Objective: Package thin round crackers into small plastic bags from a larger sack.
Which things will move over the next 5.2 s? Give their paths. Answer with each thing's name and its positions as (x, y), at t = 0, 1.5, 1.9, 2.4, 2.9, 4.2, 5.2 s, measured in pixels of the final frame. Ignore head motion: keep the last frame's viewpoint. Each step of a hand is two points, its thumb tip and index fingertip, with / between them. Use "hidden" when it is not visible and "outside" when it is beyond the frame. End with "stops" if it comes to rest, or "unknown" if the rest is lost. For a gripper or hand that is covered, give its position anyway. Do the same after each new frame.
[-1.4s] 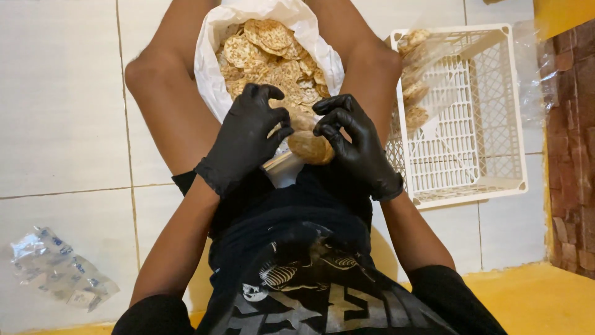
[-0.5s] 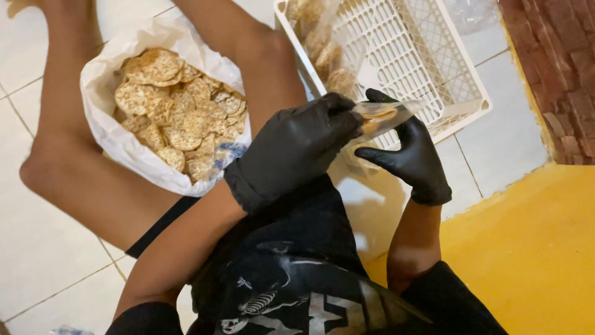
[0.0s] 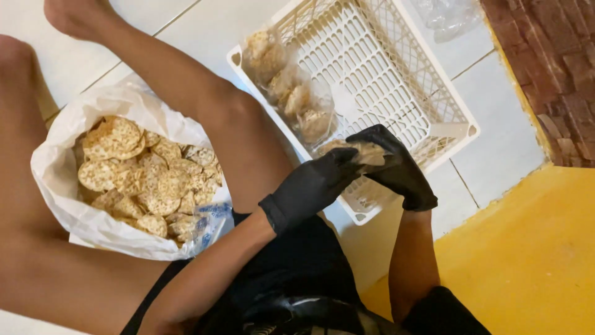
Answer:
small clear bag filled with crackers: (351, 154) (307, 158) stops
small clear plastic bag: hidden hidden hidden hidden hidden (141, 258) (119, 225)
blue-printed pack of plastic bags: (210, 226) (210, 226) (210, 226) (174, 220) (172, 226) (157, 269) (148, 258)
left hand: (355, 176)/(358, 164) (301, 185)/(296, 165) (154, 201)/(152, 187) (168, 234)/(156, 221) (162, 229)/(156, 220) (117, 263)/(112, 262) (89, 222)/(86, 225)
right hand: (354, 162)/(356, 128) (352, 169)/(356, 144) (326, 190)/(324, 200) (174, 221)/(173, 208) (171, 220)/(174, 210) (169, 245)/(135, 237) (141, 200)/(145, 201)

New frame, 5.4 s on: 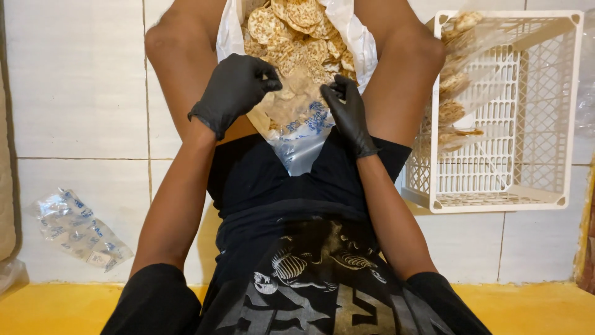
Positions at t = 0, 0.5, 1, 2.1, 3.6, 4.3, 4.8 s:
small clear plastic bag: (297, 93) (298, 81) (318, 77) (310, 85) (306, 95) (302, 105) (300, 96)
blue-printed pack of plastic bags: (299, 138) (299, 139) (299, 143) (294, 151) stops
left hand: (279, 86)/(275, 85) (273, 57)/(277, 61) (312, 96)/(312, 60) (296, 100)/(296, 96) (296, 104)/(293, 95) (296, 110)/(290, 103) (285, 86)/(277, 88)
right hand: (324, 87)/(333, 78) (334, 86)/(325, 90) (323, 85)/(320, 85) (312, 92)/(315, 95) (296, 106)/(324, 73) (311, 105)/(315, 107) (312, 80)/(318, 73)

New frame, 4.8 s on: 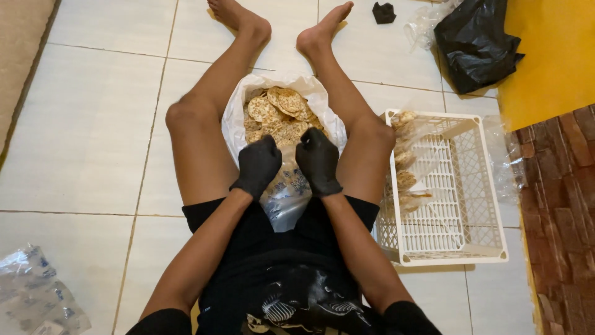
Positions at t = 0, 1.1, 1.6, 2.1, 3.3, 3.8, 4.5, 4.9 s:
small clear plastic bag: (289, 156) (279, 145) (281, 149) (286, 147) (289, 142) (286, 148) (290, 152) (294, 155)
left hand: (276, 149)/(270, 150) (273, 147)/(266, 150) (276, 149)/(265, 152) (277, 151)/(267, 151) (287, 152)/(284, 152) (283, 152)/(280, 152) (293, 162)/(291, 161) (297, 159)/(294, 157)
right hand: (299, 144)/(305, 139) (286, 154)/(288, 144) (280, 157)/(289, 145) (310, 148)/(311, 149) (292, 154)/(302, 163) (285, 164)/(295, 137) (293, 160)/(297, 147) (294, 156)/(295, 151)

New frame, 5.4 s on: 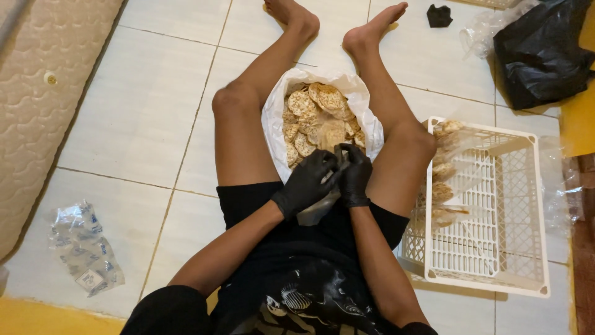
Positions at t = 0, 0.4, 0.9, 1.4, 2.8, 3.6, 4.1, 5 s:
small clear plastic bag: (333, 149) (323, 152) (308, 167) (307, 181) (302, 181) (305, 162) (306, 151) (300, 151)
left hand: (339, 173)/(335, 166) (310, 142)/(320, 155) (325, 127)/(325, 125) (307, 144)/(337, 152) (299, 154)/(319, 161) (297, 142)/(318, 150) (296, 131)/(310, 138) (286, 134)/(314, 142)
right hand: (343, 153)/(339, 146) (340, 139)/(340, 126) (319, 173)/(325, 148) (323, 180)/(322, 168) (316, 184)/(317, 177) (355, 141)/(332, 147) (320, 166)/(327, 160) (340, 143)/(342, 134)

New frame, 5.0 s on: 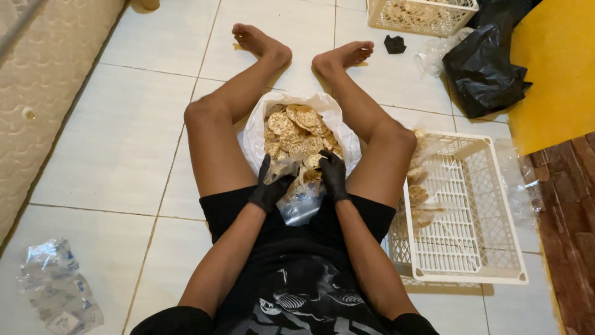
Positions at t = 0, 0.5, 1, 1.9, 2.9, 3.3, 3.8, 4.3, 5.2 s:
small clear plastic bag: (284, 169) (288, 161) (293, 162) (289, 170) stops
small thin cracker: (313, 161) (313, 169) (310, 169) (289, 175) (282, 167) stops
left hand: (269, 155)/(295, 160) (270, 146)/(291, 151) (266, 144)/(282, 150) (270, 146)/(286, 150) (265, 144)/(284, 148) (265, 145)/(287, 149) (270, 148)/(290, 151) (263, 144)/(285, 147) (267, 144)/(290, 145)
right hand: (321, 159)/(321, 150) (317, 164)/(322, 158) (310, 162)/(315, 157) (298, 172)/(292, 168) (291, 175)/(293, 178) (285, 180)/(302, 153) (309, 138)/(306, 140) (298, 153)/(299, 140) (322, 152)/(328, 143)

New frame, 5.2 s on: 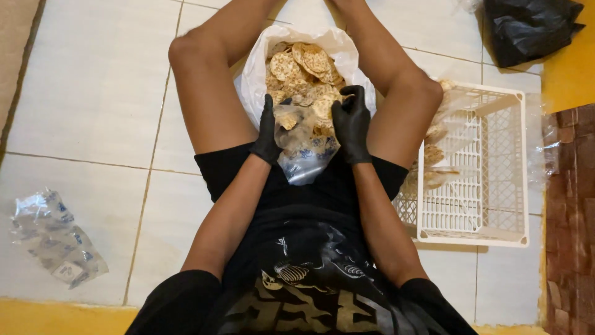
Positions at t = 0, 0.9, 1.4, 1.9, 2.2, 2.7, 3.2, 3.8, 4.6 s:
thin round cracker: (324, 106) (299, 141) (291, 132) (291, 133) (291, 132) (292, 136) (296, 132) (293, 119) (294, 122)
left hand: (270, 90)/(297, 93) (271, 91)/(297, 97) (267, 92)/(295, 97) (270, 83)/(292, 90) (268, 90)/(295, 94) (272, 100)/(290, 107) (280, 86)/(303, 95) (290, 97)/(279, 87) (292, 97)/(301, 101)
right hand: (335, 103)/(342, 93) (298, 160)/(299, 144) (300, 176)/(296, 134) (294, 157)/(295, 136) (294, 143)/(293, 140) (301, 145)/(298, 143) (305, 145)/(304, 126) (305, 144)/(306, 141) (307, 144)/(311, 138)

